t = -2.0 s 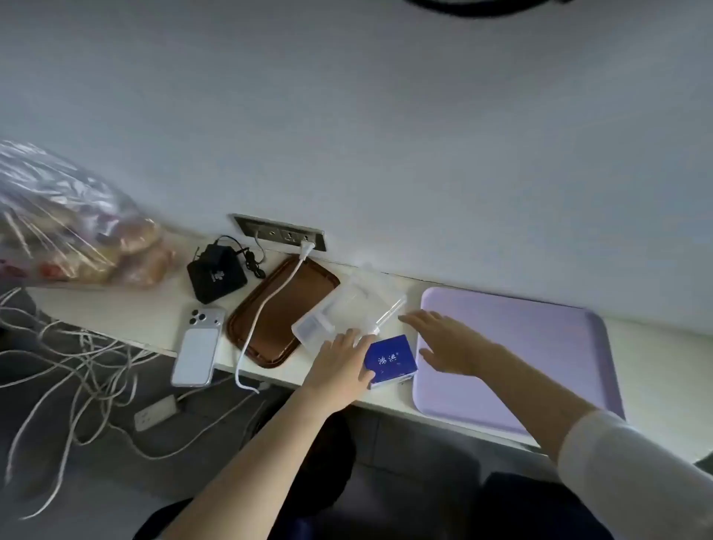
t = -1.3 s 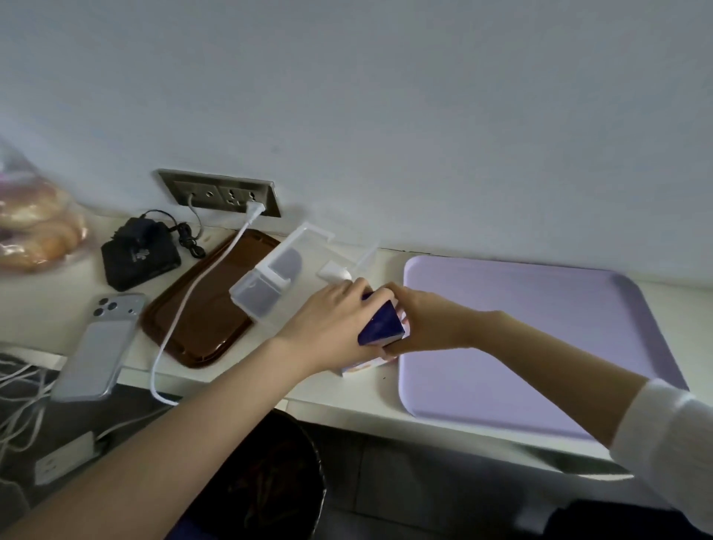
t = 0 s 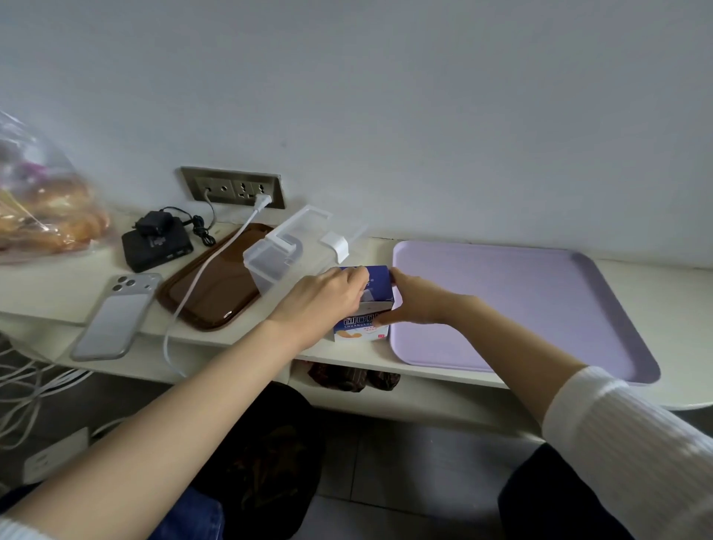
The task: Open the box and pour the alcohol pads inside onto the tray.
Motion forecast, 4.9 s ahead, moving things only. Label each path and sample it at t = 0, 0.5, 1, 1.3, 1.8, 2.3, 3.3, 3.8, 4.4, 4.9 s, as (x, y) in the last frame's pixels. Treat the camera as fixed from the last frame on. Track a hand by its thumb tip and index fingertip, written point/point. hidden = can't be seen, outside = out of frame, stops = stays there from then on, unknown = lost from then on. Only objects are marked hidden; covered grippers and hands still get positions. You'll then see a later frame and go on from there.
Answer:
blue and white cardboard box: (365, 305) (362, 309) (360, 313) (365, 311) (357, 315) (377, 290) (403, 273) (413, 257) (437, 259) (436, 266)
handful of alcohol pads: hidden hidden hidden hidden hidden hidden (448, 238) (492, 235) (501, 224) hidden
left hand: (356, 285)/(347, 292) (348, 225)/(343, 217) (359, 307)/(354, 267) (357, 289)/(345, 265) (328, 286)/(308, 273) (349, 254)/(347, 262) (388, 242)/(387, 247) (395, 225)/(394, 230) (419, 229)/(416, 236) (421, 236)/(421, 243)
right hand: (373, 321)/(375, 277) (374, 326)/(370, 276) (354, 304)/(370, 268) (401, 268)/(398, 250) (364, 292)/(366, 291) (400, 249)/(405, 253) (477, 216)/(482, 232) (521, 215)/(535, 236) (517, 217)/(523, 187) (464, 258)/(455, 261)

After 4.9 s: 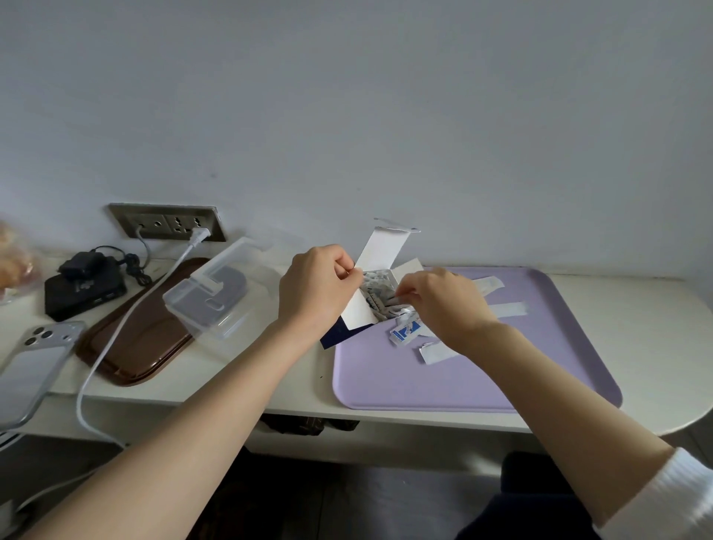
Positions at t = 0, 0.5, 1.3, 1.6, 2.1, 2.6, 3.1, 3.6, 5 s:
blue and white cardboard box: (365, 301) (353, 287) (364, 299) (352, 290) (351, 287) (381, 286) (394, 295) (393, 290) (372, 278)
handful of alcohol pads: hidden hidden (388, 286) (417, 251) (421, 273) hidden hidden hidden hidden
left hand: (352, 267)/(352, 275) (332, 255)/(331, 262) (360, 266)/(359, 273) (337, 260)/(335, 268) (339, 255)/(336, 263) (369, 252)/(367, 259) (395, 263)/(392, 271) (390, 259)/(388, 266) (364, 249)/(362, 255)
right hand: (403, 288)/(396, 290) (446, 259)/(438, 257) (391, 271)/(400, 273) (455, 243)/(450, 226) (439, 238)/(451, 244) (489, 265)/(468, 236) (414, 291)/(409, 289) (409, 280)/(407, 279) (488, 264)/(466, 242)

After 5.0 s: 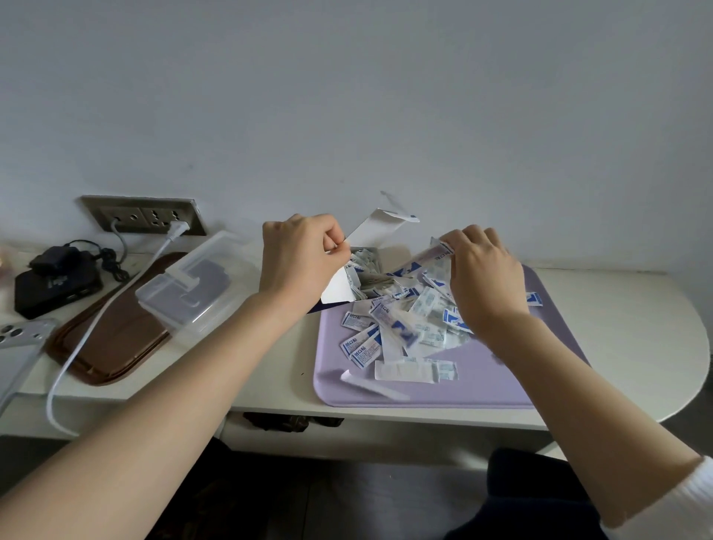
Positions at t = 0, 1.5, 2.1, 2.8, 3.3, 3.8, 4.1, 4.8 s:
blue and white cardboard box: (351, 273) (368, 265) (389, 280) (338, 256) (342, 256) (359, 275) (364, 274) (317, 276)
handful of alcohol pads: hidden hidden hidden (420, 241) (400, 245) hidden hidden hidden
handful of alcohol pads: hidden hidden hidden hidden hidden hidden (380, 268) (404, 264)
left hand: (343, 243)/(340, 249) (358, 236)/(359, 243) (392, 243)/(392, 249) (323, 226)/(324, 234) (324, 222)/(324, 231) (355, 238)/(356, 247) (358, 241)/(357, 247) (293, 230)/(294, 236)
right hand: (470, 258)/(448, 236) (455, 239)/(455, 219) (400, 266)/(391, 263) (447, 227)/(452, 237) (426, 229)/(428, 237) (372, 278)/(366, 259) (388, 261)/(397, 266) (419, 243)/(415, 245)

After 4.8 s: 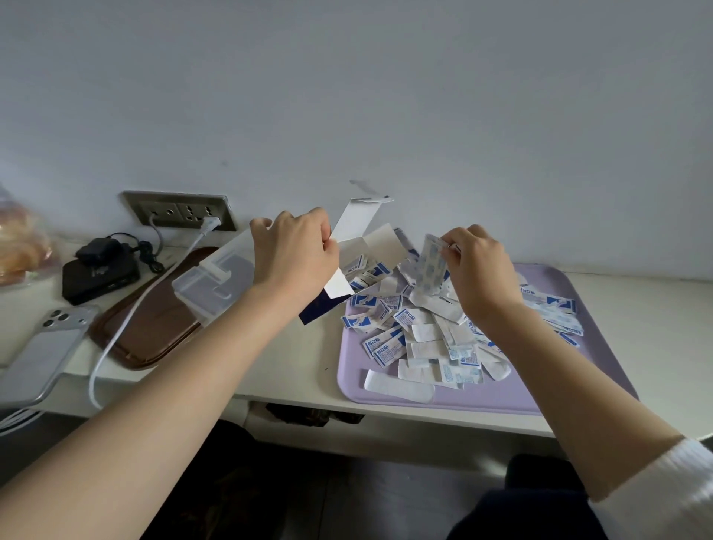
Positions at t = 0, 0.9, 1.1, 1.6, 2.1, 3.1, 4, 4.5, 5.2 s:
blue and white cardboard box: (345, 273) (371, 286) (379, 285) (354, 281) (355, 265) (408, 284) (419, 262) (449, 278) (410, 254)
handful of alcohol pads: hidden hidden (386, 296) (398, 275) hidden hidden hidden hidden hidden
left hand: (323, 227)/(324, 233) (360, 252)/(358, 258) (372, 249)/(368, 256) (336, 257)/(336, 261) (326, 243)/(327, 246) (402, 252)/(401, 255) (404, 232)/(411, 234) (439, 246)/(443, 246) (387, 226)/(395, 231)
right hand: (449, 243)/(444, 245) (371, 308)/(376, 298) (378, 298)/(382, 289) (432, 237)/(427, 236) (430, 256)/(426, 240) (443, 290)/(429, 288) (438, 272)/(430, 260) (469, 299)/(456, 292) (456, 287)/(457, 268)

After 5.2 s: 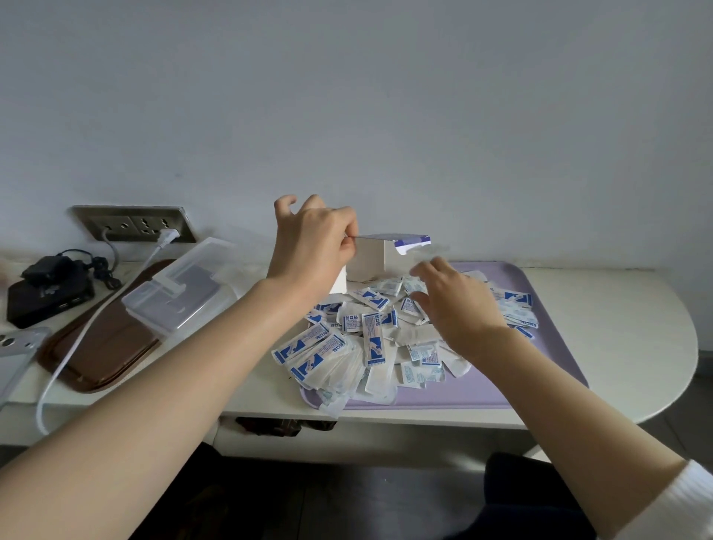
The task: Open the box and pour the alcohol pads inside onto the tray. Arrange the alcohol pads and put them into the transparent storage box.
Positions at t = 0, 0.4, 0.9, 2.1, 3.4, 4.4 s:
blue and white cardboard box: (362, 258) (388, 263) (404, 272) (350, 221) (229, 340) (234, 331)
left hand: (338, 231)/(347, 236) (371, 230)/(380, 234) (387, 244)/(397, 249) (349, 237)/(356, 257) (182, 309)/(169, 318) (322, 364)/(303, 339)
right hand: (411, 288)/(412, 269) (410, 293)/(387, 284) (412, 293)/(404, 296) (396, 279)/(415, 261) (259, 327)/(251, 302) (325, 363)/(307, 333)

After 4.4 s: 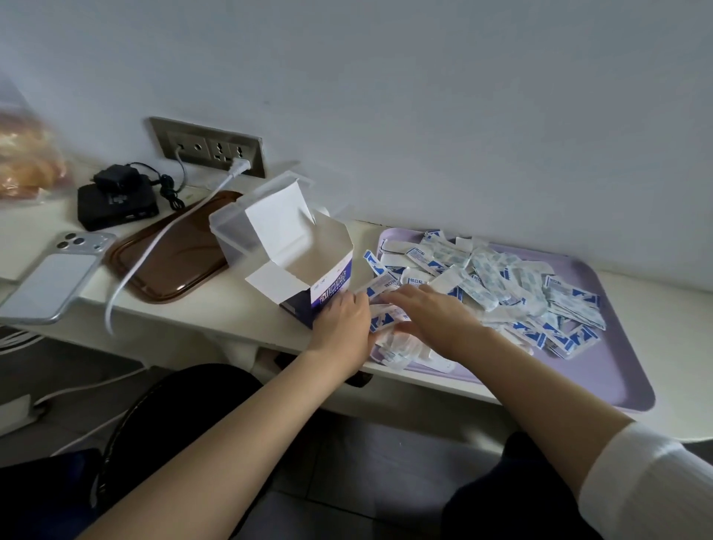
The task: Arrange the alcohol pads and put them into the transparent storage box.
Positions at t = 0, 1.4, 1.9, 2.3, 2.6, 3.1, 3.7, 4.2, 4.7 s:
blue and white cardboard box: (310, 273) (310, 273) (310, 273) (310, 273) (310, 273) (310, 273) (310, 252) (163, 225) (171, 235)
small stack of alcohol pads: (382, 315) (394, 309) (398, 303) (398, 300) (406, 287) (394, 283) (370, 265) (265, 241) (294, 203)
left hand: (381, 321)/(365, 295) (375, 324)/(379, 303) (375, 315)/(384, 289) (381, 307)/(382, 290) (396, 301)/(398, 284) (368, 291)/(383, 270) (292, 298)/(296, 292) (136, 251)/(130, 249) (157, 247)/(156, 237)
right hand: (388, 321)/(372, 288) (404, 318)/(400, 306) (414, 309)/(399, 294) (404, 303)/(397, 300) (418, 284)/(405, 270) (420, 297)/(404, 296) (385, 271)/(384, 280) (277, 246)/(286, 250) (306, 216)/(306, 231)

